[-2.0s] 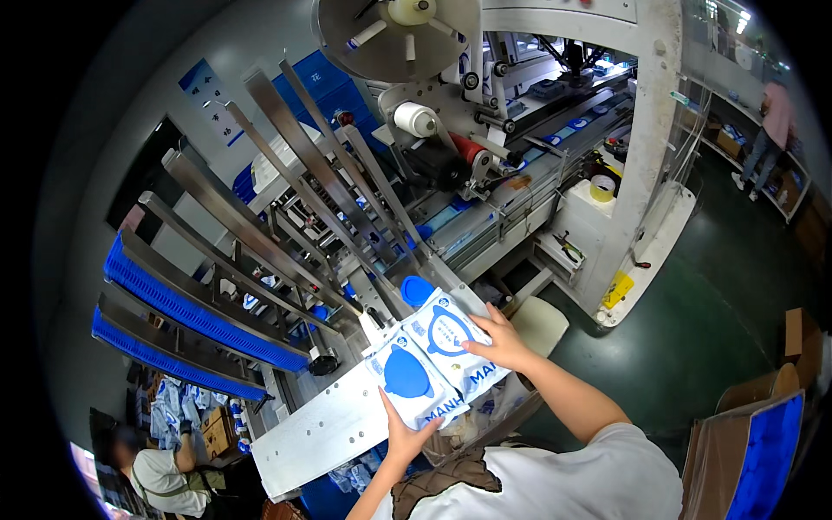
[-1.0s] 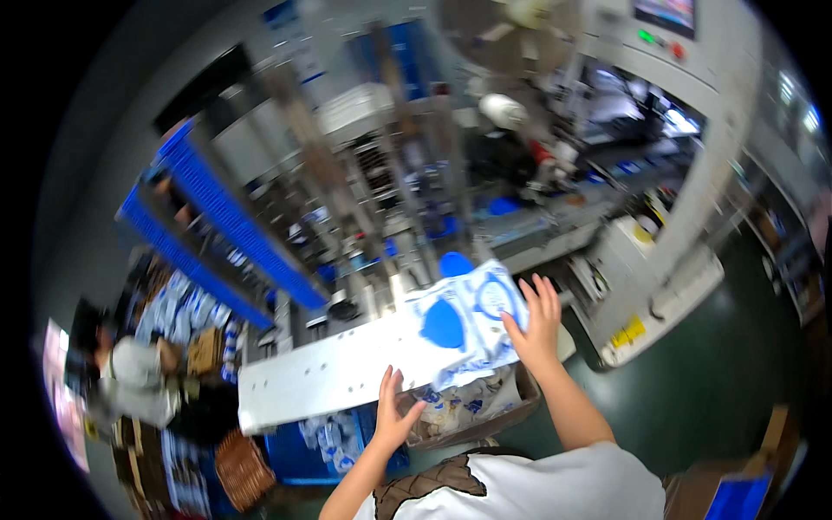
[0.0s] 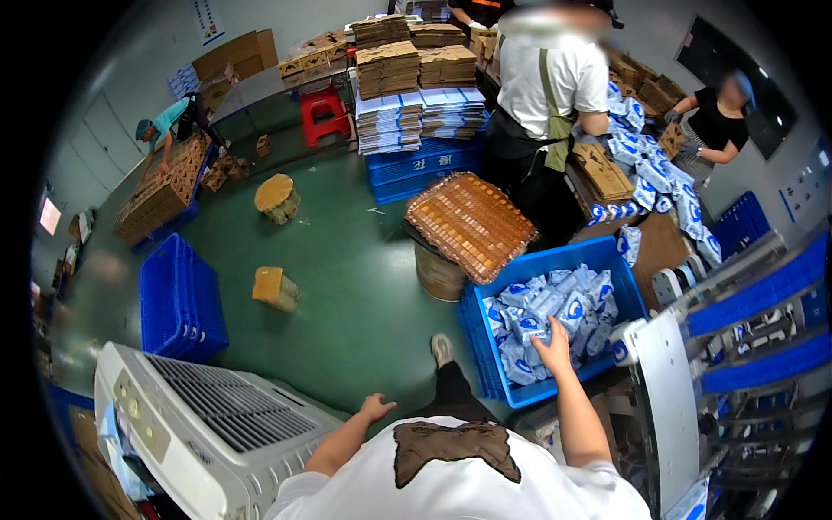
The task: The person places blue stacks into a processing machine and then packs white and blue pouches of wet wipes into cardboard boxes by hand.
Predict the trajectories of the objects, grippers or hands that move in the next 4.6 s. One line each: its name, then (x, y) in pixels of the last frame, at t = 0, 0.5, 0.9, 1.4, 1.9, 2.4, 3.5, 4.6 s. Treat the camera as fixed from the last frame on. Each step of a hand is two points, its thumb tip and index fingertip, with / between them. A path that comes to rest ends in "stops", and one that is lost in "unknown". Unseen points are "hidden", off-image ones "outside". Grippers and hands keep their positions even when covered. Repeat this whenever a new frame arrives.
stool with woven brown cushion: (468, 227) (462, 237) (449, 225) (356, 227) (326, 209) (326, 209) hidden hidden
stack of flat cardboard boxes: (387, 69) (387, 69) (387, 69) (387, 69) (387, 69) (387, 69) (381, 63) (551, 121)
left hand: (394, 406)/(381, 397) (331, 393)/(320, 405) (342, 356)/(334, 374) (330, 351)/(326, 368) (323, 285)/(317, 292) (369, 175)/(362, 180) (348, 74)/(353, 80) (495, 113)/(527, 109)
right hand: (532, 339)/(550, 316) (510, 252)/(537, 249) (488, 244)/(500, 244) (382, 238)/(405, 251) (481, 245)/(490, 249) (475, 208)/(478, 213) (399, 62)/(413, 72) (528, 164)/(565, 189)

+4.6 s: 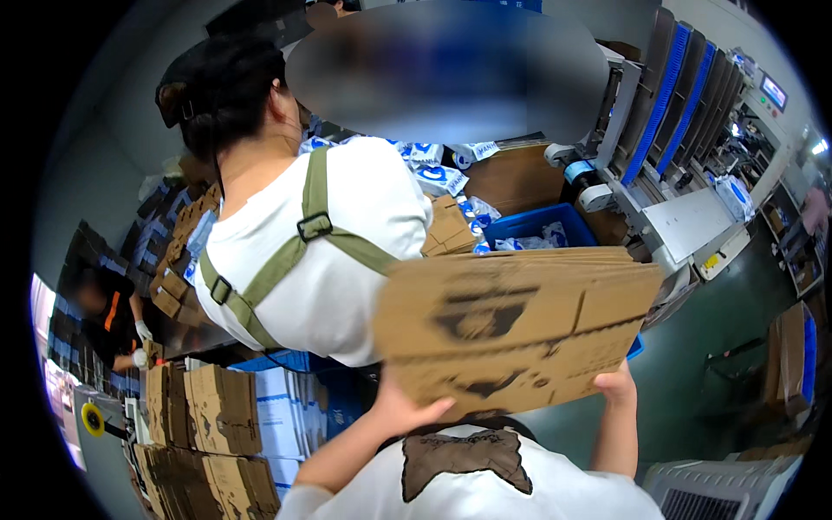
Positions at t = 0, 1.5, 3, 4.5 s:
stack of flat cardboard boxes: (514, 331) (688, 248) (649, 172) (649, 172)
brown printed cardboard box: hidden hidden (556, 178) (428, 220)
left hand: (449, 409)/(436, 353) (496, 321)/(489, 304) (461, 275)/(453, 257) (408, 223)/(395, 216)
right hand: (594, 380)/(590, 327) (729, 244)/(720, 245) (587, 189)/(587, 175) (445, 219)/(436, 198)

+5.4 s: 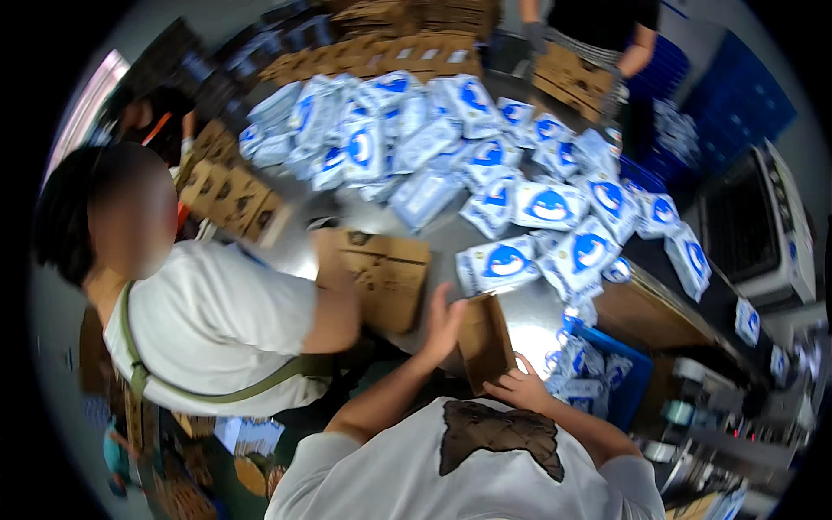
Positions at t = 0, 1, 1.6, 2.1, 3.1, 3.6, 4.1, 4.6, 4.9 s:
brown printed cardboard box: (485, 342) (484, 354) (490, 342) (446, 318) (431, 322) stops
brown printed cardboard box: hidden hidden hidden hidden outside (526, 370) (540, 367) (518, 385) (535, 355)
white and blue wet wipes pack: (581, 256) (527, 306) (484, 340) (439, 301) (427, 319) stops
left hand: (462, 303)/(460, 292) (463, 289)/(458, 287) (474, 285)/(472, 281) (442, 343)/(448, 313) (521, 366)/(526, 335) (502, 335)/(477, 306) (499, 380)/(495, 324) (500, 363)/(491, 327) (505, 311)/(498, 296)
right hand: (504, 394)/(488, 384) (510, 332)/(570, 287) (505, 364)/(531, 326) (485, 366)/(506, 332) outside (576, 396)/(571, 388) (568, 357)/(591, 351) (519, 427)/(534, 390) (532, 392)/(555, 346)

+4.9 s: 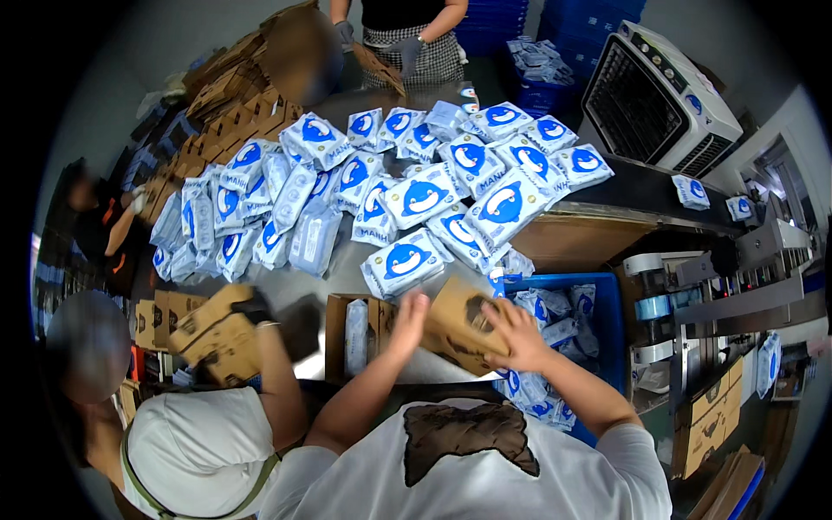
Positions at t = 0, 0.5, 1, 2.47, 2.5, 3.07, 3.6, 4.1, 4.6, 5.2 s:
brown printed cardboard box: (358, 337) (358, 337) (358, 337) (312, 328) stops
brown printed cardboard box: (465, 325) (433, 345) (448, 362) (370, 335) (371, 335) (376, 339) stops
brown printed cardboard box: hidden hidden hidden (717, 420) (716, 422) (519, 348) (450, 338) (460, 333) (452, 330) (457, 318)
white and blue wet wipes pack: (356, 335) (356, 335) (356, 335) (313, 315) (314, 313) (318, 335) stops
white and blue wet wipes pack: (504, 208) (504, 208) (495, 273) (356, 335) (357, 334) (373, 337) stops
left hand: (425, 300)/(417, 290) (414, 325)/(433, 295) (434, 305)/(434, 291) (338, 344)/(316, 320) (340, 340)/(316, 314) (439, 305)/(449, 281) (413, 320)/(386, 314) (439, 364)/(415, 311) (416, 351)/(418, 320) (437, 338)/(449, 292)
right hand: (490, 358)/(486, 308) (475, 307)/(480, 299) (502, 287)/(525, 259) (689, 426)/(707, 408) (691, 429)/(706, 412) (590, 397)/(592, 383) (504, 349)/(503, 345) (488, 309)/(483, 305) (458, 375)/(464, 343) (473, 341)/(467, 296)

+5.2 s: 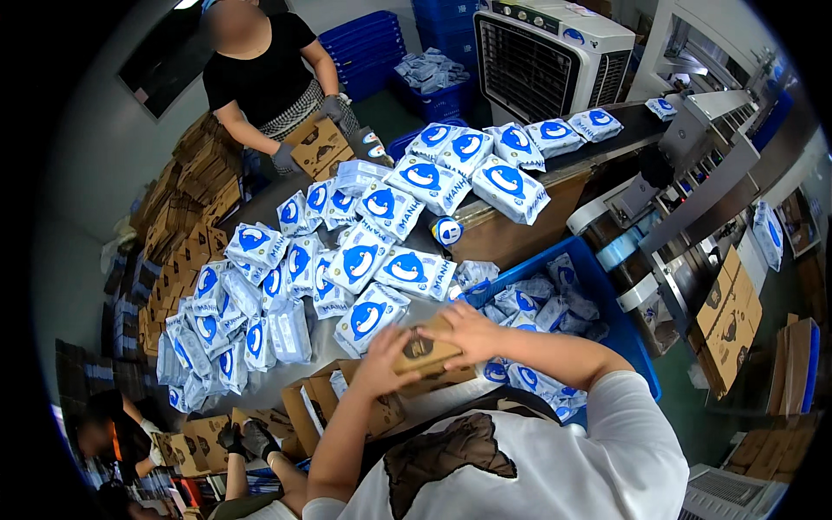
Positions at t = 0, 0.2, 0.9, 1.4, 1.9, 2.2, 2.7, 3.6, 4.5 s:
brown printed cardboard box: (426, 351) (418, 350) (422, 370) (426, 366) (424, 370) (423, 388) (407, 415) (414, 394) (412, 387)
white and blue wet wipes pack: (510, 188) (510, 188) (492, 178) (475, 202) (451, 214) (392, 253) (333, 356) (421, 344) (457, 335)
left hand: (417, 376)/(408, 332) (366, 326)/(344, 303) (401, 356)/(395, 323) (406, 350)/(398, 317) (405, 351)/(397, 317) (407, 340)/(398, 321) (408, 339)/(401, 319) (382, 350)/(377, 328) (376, 366)/(383, 331)
right hand: (450, 365)/(426, 328) (466, 332)/(441, 344) (493, 190)/(495, 174) (521, 182)/(514, 188) (497, 193)/(490, 196) (450, 222)/(440, 235) (418, 260)/(417, 260) (451, 266)/(442, 270) (487, 318)/(500, 285)

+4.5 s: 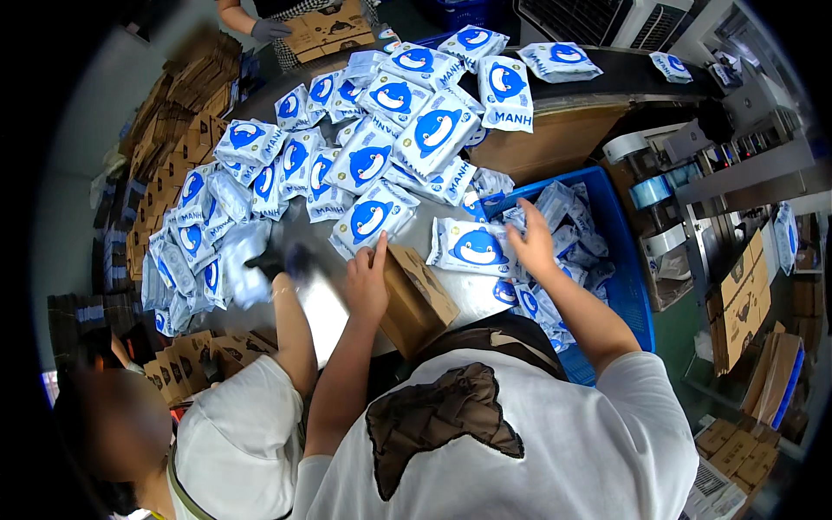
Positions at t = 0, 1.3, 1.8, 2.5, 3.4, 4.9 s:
brown printed cardboard box: (413, 302) (410, 306) (339, 322) (329, 322) stops
brown printed cardboard box: hidden hidden hidden (768, 328) (419, 281) (416, 266)
white and blue wet wipes pack: (473, 247) (412, 305) (375, 312) (328, 320) stops
left hand: (373, 275)/(385, 235) (388, 268)/(376, 259) (359, 313)/(332, 285) (450, 276)/(443, 251) (376, 290)/(368, 284) (350, 261)/(337, 245)
right hand: (503, 233)/(521, 199) (435, 329)/(427, 281) (648, 251)/(666, 214) (797, 400)/(810, 385) (478, 248)/(478, 241) (462, 248)/(443, 250)

